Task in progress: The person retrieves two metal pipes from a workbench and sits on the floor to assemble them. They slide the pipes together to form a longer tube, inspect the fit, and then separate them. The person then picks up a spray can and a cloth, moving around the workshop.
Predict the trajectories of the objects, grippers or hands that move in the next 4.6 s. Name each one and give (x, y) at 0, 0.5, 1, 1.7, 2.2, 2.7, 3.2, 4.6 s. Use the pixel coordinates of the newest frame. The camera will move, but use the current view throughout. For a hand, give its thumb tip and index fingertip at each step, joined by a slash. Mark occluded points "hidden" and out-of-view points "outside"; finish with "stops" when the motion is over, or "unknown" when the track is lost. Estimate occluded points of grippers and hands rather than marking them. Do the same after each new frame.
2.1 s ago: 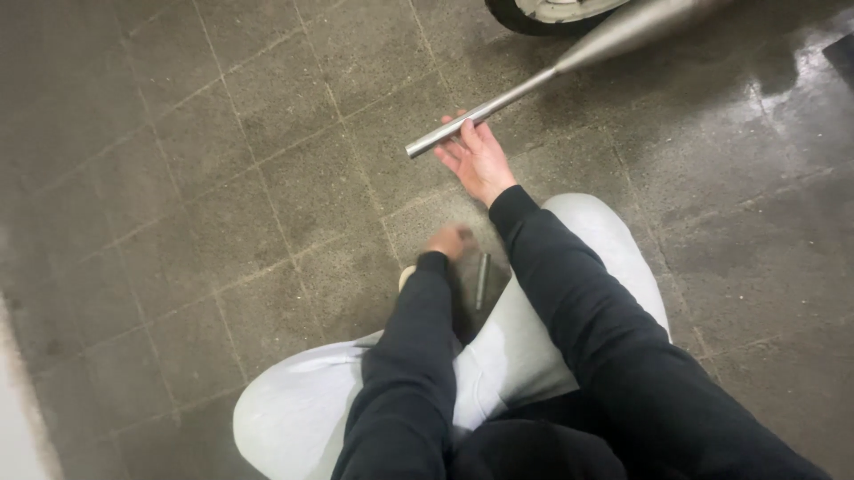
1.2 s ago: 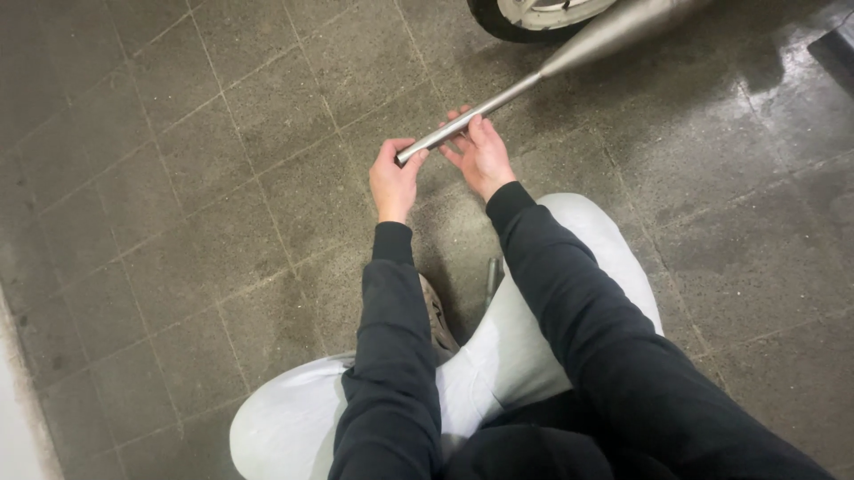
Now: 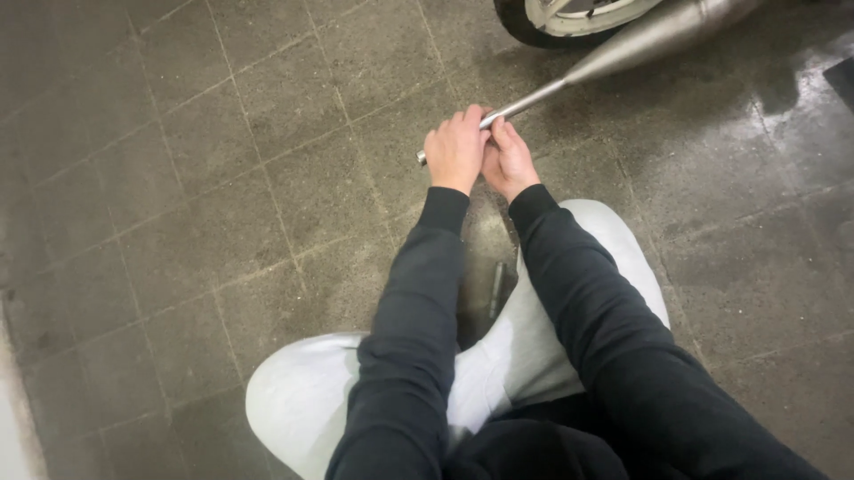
shiny steel pipe: (459, 137) (380, 185) (401, 167) (434, 146) (433, 149) (443, 130) (458, 131) (451, 132)
left hand: (487, 129)/(479, 117) (412, 191)/(387, 170) (407, 125)/(413, 143) (440, 110)/(440, 133) (444, 105)/(440, 130) (465, 127)/(455, 136) (473, 125)/(471, 129) (428, 162)/(404, 158)
right hand: (500, 117)/(483, 110) (416, 204)/(412, 190) (448, 200)/(447, 187) (473, 198)/(473, 182) (479, 194)/(478, 180) (474, 221)/(467, 202) (488, 220)/(482, 201) (485, 130)/(480, 103)

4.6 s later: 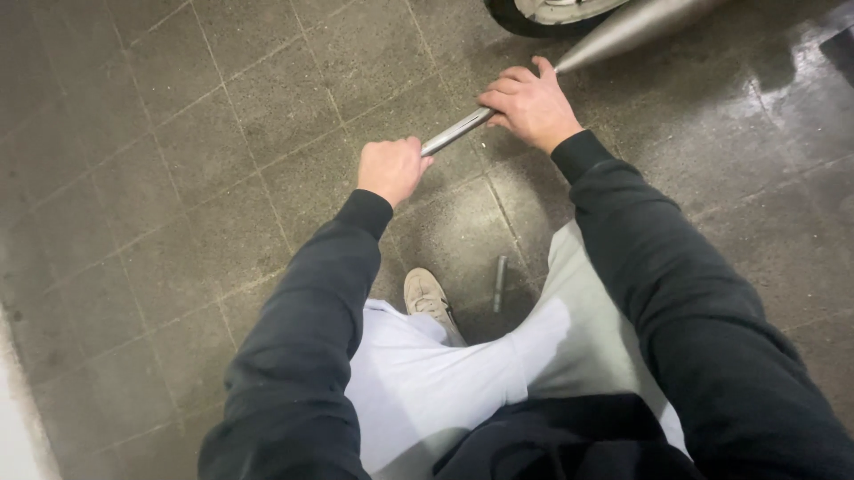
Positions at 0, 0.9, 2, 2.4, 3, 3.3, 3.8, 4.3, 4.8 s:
left hand: (432, 163)/(408, 160) (429, 163)/(407, 160) (425, 171)/(404, 137) (420, 172)/(400, 141) (427, 172)/(406, 139) (430, 167)/(406, 144) (432, 164)/(411, 143) (427, 167)/(406, 154) (424, 163)/(407, 161)
right hand: (488, 128)/(482, 101) (486, 127)/(484, 105) (515, 124)/(508, 115) (506, 122)/(497, 101) (497, 124)/(491, 96) (572, 71)/(570, 43) (540, 122)/(516, 108) (491, 129)/(485, 117) (491, 110)/(476, 105)

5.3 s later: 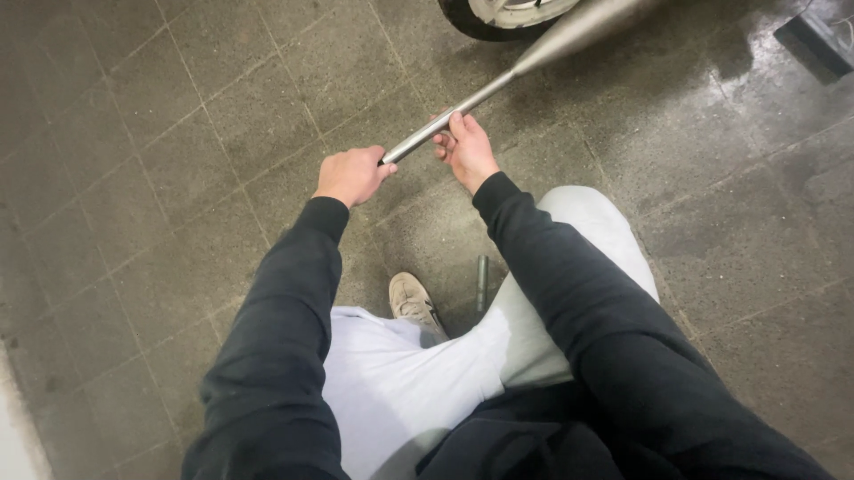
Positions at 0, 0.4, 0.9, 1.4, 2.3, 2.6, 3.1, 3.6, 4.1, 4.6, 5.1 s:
shiny steel pipe: (420, 137) (421, 139) (423, 138) (423, 138) (421, 138) (422, 139) (422, 140) (401, 157) (366, 187) (402, 185) (342, 176)
dull gray galvanized pipe: (482, 284) (482, 284) (482, 284) (482, 284) (482, 284) (482, 284) (482, 284) (482, 284) (482, 284) (477, 282) (411, 214)
left hand: (396, 169)/(379, 170) (397, 176)/(378, 164) (392, 193)/(369, 148) (391, 191)/(372, 148) (393, 191)/(375, 149) (396, 184)/(383, 153) (403, 172)/(386, 161) (371, 185)/(362, 185) (370, 205)/(359, 196) (391, 196)/(400, 175) (346, 188)/(351, 171)
right hand: (456, 113)/(443, 116) (455, 114)/(444, 116) (456, 113)/(445, 119) (458, 114)/(444, 113) (486, 103)/(456, 116) (466, 110)/(449, 111) (461, 113)/(446, 113) (432, 142)/(423, 142) (391, 175)/(382, 169) (489, 266)/(473, 258) (445, 228)/(442, 220)

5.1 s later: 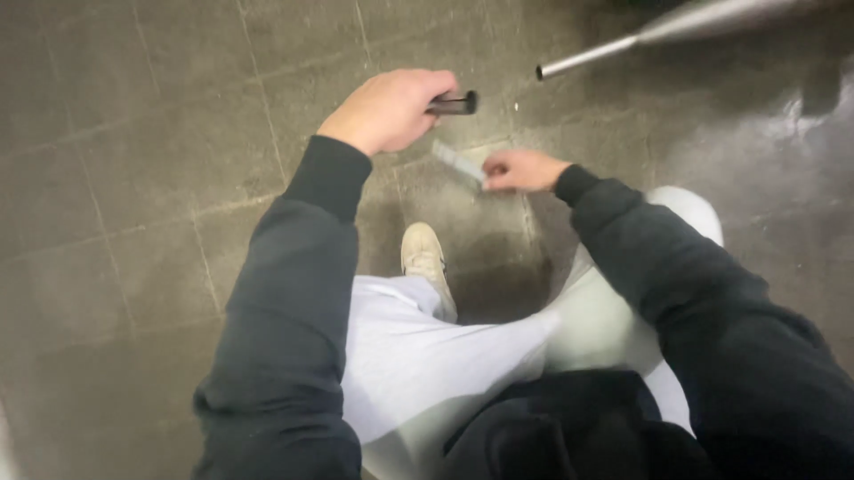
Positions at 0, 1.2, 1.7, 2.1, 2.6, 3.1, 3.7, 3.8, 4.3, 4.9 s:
shiny steel pipe: (434, 104) (481, 122) (458, 124) (463, 122) (465, 125) (422, 114) (453, 120) (453, 121) (450, 124) (467, 122)
dull gray galvanized pipe: (466, 165) (618, 103) (615, 118) (620, 121) (592, 102) outside (579, 97) (578, 98) (584, 99) (594, 71)
left hand: (434, 119)/(447, 100) (517, 139)/(519, 101) (533, 143)/(518, 111) (534, 143)/(523, 112) (516, 133)/(510, 117) (454, 43)/(460, 64) (512, 129)/(500, 106) (513, 133)/(501, 105) (515, 130)/(507, 106) (517, 118)/(518, 107)
right hand: (492, 190)/(489, 180) (546, 126)/(549, 96) (541, 134)/(554, 100) (544, 136)/(557, 102) (539, 135)/(537, 91) (534, 118)/(520, 115) (560, 103)/(547, 83) (561, 102)/(547, 83) (563, 104)/(551, 81) (555, 98)/(548, 71)

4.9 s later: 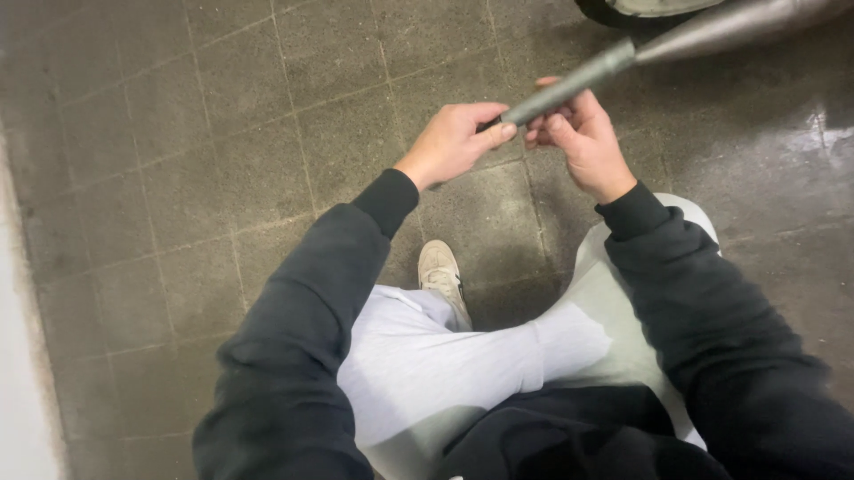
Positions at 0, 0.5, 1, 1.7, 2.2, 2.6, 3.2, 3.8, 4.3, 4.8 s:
shiny steel pipe: (467, 140) (503, 139) (585, 115) (554, 124) (579, 129) (584, 130) (584, 132) (515, 75) (482, 100) (499, 108)
dull gray galvanized pipe: (570, 85) (547, 8) (579, 61) (460, 58) (470, 74) (472, 86) (468, 89) (407, 38) (391, 113) (411, 128)
left hand: (513, 134)/(516, 125) (506, 78)/(523, 73) (530, 121)/(535, 121) (505, 97)/(509, 71) (525, 114)/(522, 84) (532, 124)/(534, 93) (532, 126)/(536, 98) (478, 63)/(476, 48) (433, 104)/(435, 100) (451, 117)/(454, 109)
right hand: (548, 115)/(542, 92) (505, 148)/(505, 120) (557, 106)/(562, 92) (538, 138)/(548, 91) (538, 130)/(549, 96) (537, 130)/(550, 95) (537, 136)/(547, 99) (678, 40)/(665, 32) (644, 75)/(622, 89) (620, 86)/(606, 99)

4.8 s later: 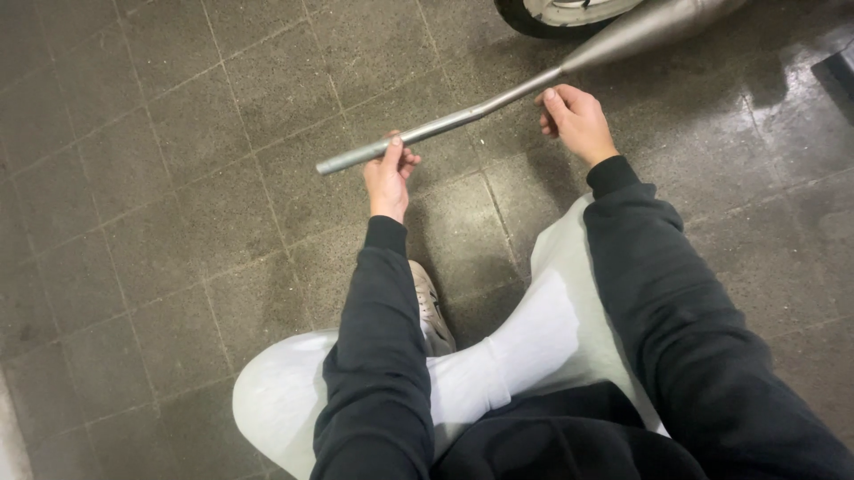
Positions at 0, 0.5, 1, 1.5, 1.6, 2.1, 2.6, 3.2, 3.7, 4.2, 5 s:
dull gray galvanized pipe: (359, 155) (364, 162) (370, 165) stops
left hand: (396, 140)/(399, 132) (404, 145)/(405, 135) (408, 142)/(408, 134) (410, 146)/(409, 137) (411, 146)/(409, 136) stops
right hand: (547, 93)/(538, 106) (515, 126)/(516, 135) (507, 133)/(510, 138) (450, 135)/(446, 114) (451, 137)/(447, 117) (449, 133)/(447, 117) (448, 133)/(446, 116) (451, 142)/(446, 112) (476, 243)/(475, 236) (475, 236)/(472, 228) (476, 234)/(472, 226)

